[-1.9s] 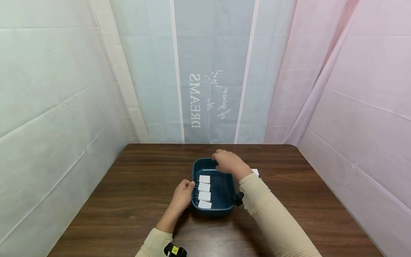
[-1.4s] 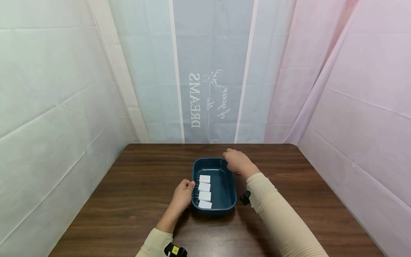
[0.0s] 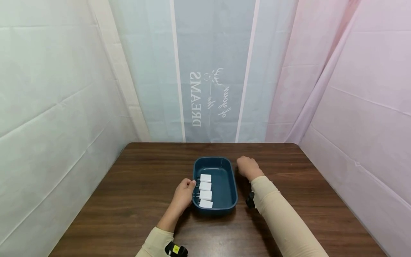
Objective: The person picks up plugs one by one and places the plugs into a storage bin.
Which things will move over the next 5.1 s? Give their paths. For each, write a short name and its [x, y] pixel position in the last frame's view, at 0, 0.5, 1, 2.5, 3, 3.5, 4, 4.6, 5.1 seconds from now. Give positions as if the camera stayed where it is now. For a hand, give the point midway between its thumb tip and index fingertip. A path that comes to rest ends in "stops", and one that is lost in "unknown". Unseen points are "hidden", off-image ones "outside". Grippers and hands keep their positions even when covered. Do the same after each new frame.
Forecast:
white charger plug: hidden hidden [237, 166] [221, 156] [214, 159] [211, 163] [209, 164] [206, 167] [205, 168]
right hand: [245, 171] [245, 172] [242, 167] [226, 156] [218, 157] [214, 160] [212, 162] [209, 165] [207, 166]

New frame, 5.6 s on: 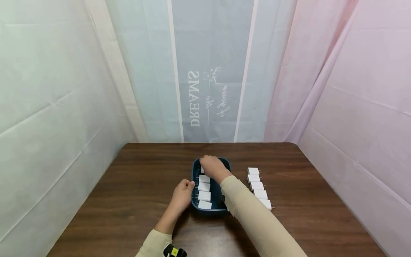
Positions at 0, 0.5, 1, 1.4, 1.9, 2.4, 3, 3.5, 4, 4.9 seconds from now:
right hand: [205, 168] [205, 170] [204, 171] [204, 171] [204, 173] [204, 171] [203, 166] [209, 163] [222, 171] [247, 192]

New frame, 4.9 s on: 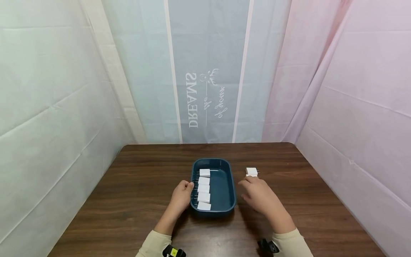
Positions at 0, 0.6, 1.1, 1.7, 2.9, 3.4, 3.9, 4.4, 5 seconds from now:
white charger plug: [262, 202] [262, 202] [261, 204] [260, 204] [259, 205] [256, 203] [251, 198] [240, 195] [225, 194]
right hand: [245, 191] [258, 206] [266, 208] [265, 206] [264, 208] [261, 205] [256, 201] [245, 197] [229, 196]

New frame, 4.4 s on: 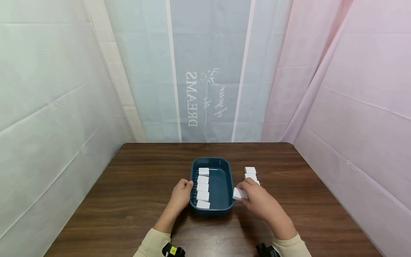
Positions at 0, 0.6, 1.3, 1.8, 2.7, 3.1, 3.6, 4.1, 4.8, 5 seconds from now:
white charger plug: [240, 193] [225, 193] [218, 197] [217, 200] [215, 202] [216, 203] stops
right hand: [244, 196] [229, 195] [220, 200] [219, 202] [218, 204] [218, 206] [219, 206] [218, 207] stops

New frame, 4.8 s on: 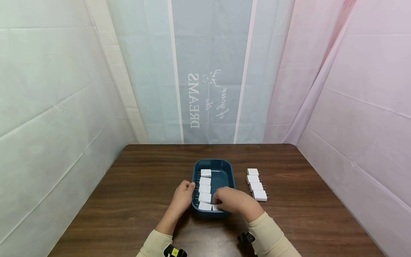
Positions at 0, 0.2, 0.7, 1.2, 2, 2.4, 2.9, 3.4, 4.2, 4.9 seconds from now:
right hand: [218, 210] [218, 210] [220, 203] [227, 194] [244, 187] [252, 191] [258, 195] [260, 197] stops

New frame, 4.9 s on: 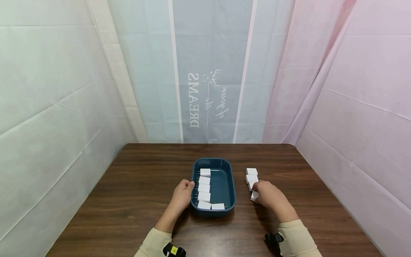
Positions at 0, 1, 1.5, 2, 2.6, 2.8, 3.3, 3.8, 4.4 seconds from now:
white charger plug: [255, 196] [253, 193] [250, 192] [245, 189] [237, 188] [233, 188] [226, 189] [220, 192] [218, 195]
right hand: [259, 198] [257, 195] [254, 194] [248, 191] [239, 190] [235, 189] [228, 190] [221, 193] [220, 196]

